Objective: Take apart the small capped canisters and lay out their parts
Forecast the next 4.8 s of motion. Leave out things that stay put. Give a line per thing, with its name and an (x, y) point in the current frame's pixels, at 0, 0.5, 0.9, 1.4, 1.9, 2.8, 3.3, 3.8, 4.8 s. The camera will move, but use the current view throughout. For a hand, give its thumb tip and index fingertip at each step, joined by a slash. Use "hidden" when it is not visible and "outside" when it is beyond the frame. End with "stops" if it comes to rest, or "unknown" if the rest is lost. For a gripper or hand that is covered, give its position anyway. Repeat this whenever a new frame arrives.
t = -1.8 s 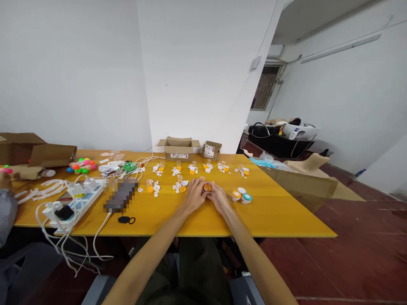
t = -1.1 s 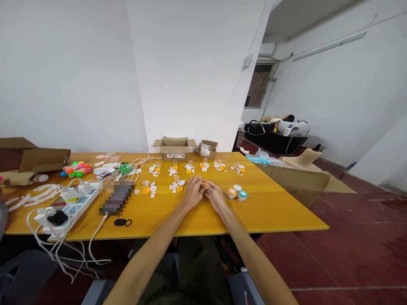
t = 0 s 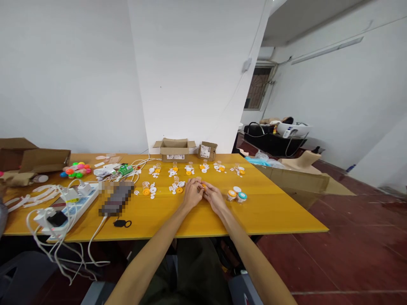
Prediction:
orange canister cap: (203, 185) (204, 185) (206, 186) (205, 186) (203, 186) (203, 197) stops
white canister insert: hidden hidden hidden hidden (207, 185) (206, 186) (203, 186) (203, 185) (197, 188)

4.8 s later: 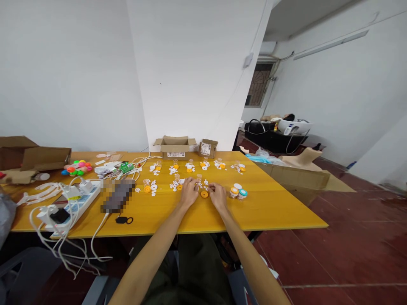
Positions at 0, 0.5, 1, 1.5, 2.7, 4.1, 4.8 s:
orange canister cap: (204, 194) (204, 194) (205, 194) (206, 190) (219, 185) (242, 183) (242, 183)
clear canister body: (199, 177) (199, 177) (199, 177) hidden (219, 178) (242, 174) (242, 175)
white canister insert: (198, 186) (198, 186) (199, 185) hidden hidden hidden (237, 179)
left hand: (196, 186)/(201, 184) (197, 190)/(200, 184) (200, 189)/(201, 182) (211, 194)/(203, 175) (223, 184)/(223, 180) (251, 178)/(250, 170) (247, 165)/(248, 166)
right hand: (208, 189)/(204, 188) (209, 190)/(205, 188) (206, 195)/(203, 191) (213, 188)/(209, 189) (217, 190)/(212, 192) (219, 193)/(214, 195) (220, 192)/(214, 196)

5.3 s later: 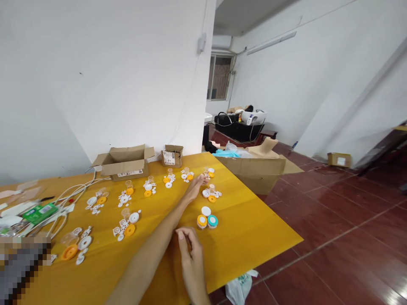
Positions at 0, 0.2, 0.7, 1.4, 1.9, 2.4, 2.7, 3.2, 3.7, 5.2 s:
orange and white canister cap: (202, 220) (202, 220) (205, 219) (176, 227) (155, 233) (155, 234) (153, 238) (152, 238) (153, 236) (150, 233)
clear canister body: (202, 225) (202, 225) hidden hidden hidden (161, 239) (158, 246) stops
left hand: (204, 174)/(208, 179) (198, 179)/(204, 185) (184, 207)/(189, 208) (166, 236)/(172, 229) (152, 229)/(159, 232) (155, 232)/(160, 229) (150, 228)/(151, 238) (148, 227)/(150, 236) (149, 226)/(149, 238) (143, 223)/(146, 236)
right hand: (181, 233)/(174, 236) (180, 234)/(174, 238) (198, 229)/(194, 217) (163, 243)/(158, 234) (155, 243)/(153, 235) (156, 237)/(161, 230) (151, 244)/(155, 236) (149, 246)/(154, 230) (151, 240)/(153, 233) (155, 236)/(161, 231)

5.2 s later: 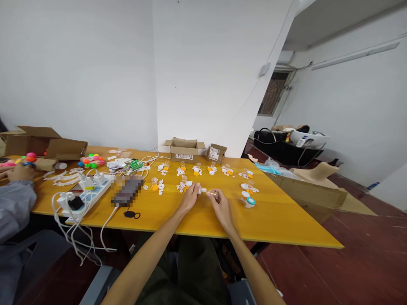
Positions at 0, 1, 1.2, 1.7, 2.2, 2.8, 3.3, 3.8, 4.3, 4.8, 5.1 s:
orange and white canister cap: (203, 191) (201, 191) (201, 191) (200, 191) (201, 189) (202, 189) (203, 190) (203, 190) (206, 190) (197, 196) (197, 196)
clear canister body: (213, 194) (203, 180) stops
left hand: (200, 183)/(199, 192) (205, 193)/(201, 189) (205, 194)/(202, 190) (204, 193)/(201, 190) (205, 190)/(202, 187) (202, 188)/(202, 189) (203, 193)/(202, 192) (203, 193)/(203, 193) (200, 189)/(202, 187) (196, 186)/(195, 183) (197, 187)/(199, 184)
right hand: (208, 192)/(209, 194) (197, 183)/(199, 182) (197, 182)/(199, 182) (203, 189)/(201, 186) (200, 192)/(199, 189) (201, 191)/(202, 188) (200, 192)/(200, 189) (201, 192)/(199, 190) (202, 189)/(202, 188) (196, 198)/(197, 196) (196, 197)/(196, 194)

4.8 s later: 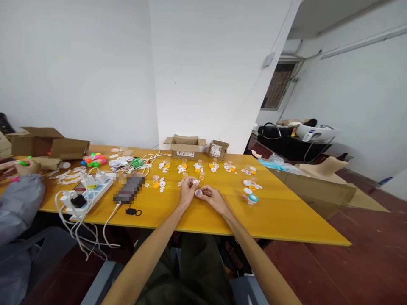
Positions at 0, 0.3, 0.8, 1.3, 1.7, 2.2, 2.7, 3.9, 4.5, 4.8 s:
orange and white canister cap: (198, 193) (198, 194) (203, 186) (205, 187) (205, 186) (203, 186) (205, 186) (205, 187) (208, 185) (208, 185)
left hand: (197, 184)/(196, 181) (198, 184)/(200, 181) (204, 188)/(205, 185) (207, 188)/(206, 188) (208, 188)/(206, 188) (205, 186)/(204, 185) (207, 188)/(207, 186) (201, 187)/(204, 186) stops
right hand: (197, 195)/(198, 193) (197, 194)/(198, 191) (206, 185)/(205, 192) (206, 184)/(206, 194) (207, 184)/(206, 193) (206, 184)/(205, 193) (206, 184)/(206, 193) (206, 184)/(203, 189) (209, 183)/(207, 187) (210, 182)/(208, 188)

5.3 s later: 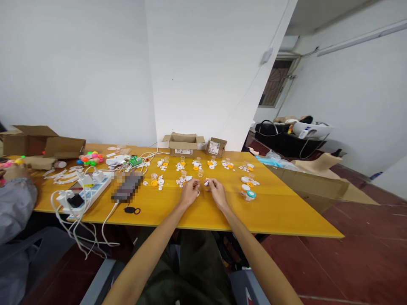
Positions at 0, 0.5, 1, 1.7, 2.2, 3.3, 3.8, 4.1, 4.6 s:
right hand: (208, 178)/(205, 185) (206, 179)/(207, 187) (203, 181)/(200, 184) (205, 180)/(206, 189) (205, 179)/(207, 190) (205, 179)/(204, 186) (207, 180)/(206, 185) (205, 183)/(205, 183) (208, 187)/(203, 187)

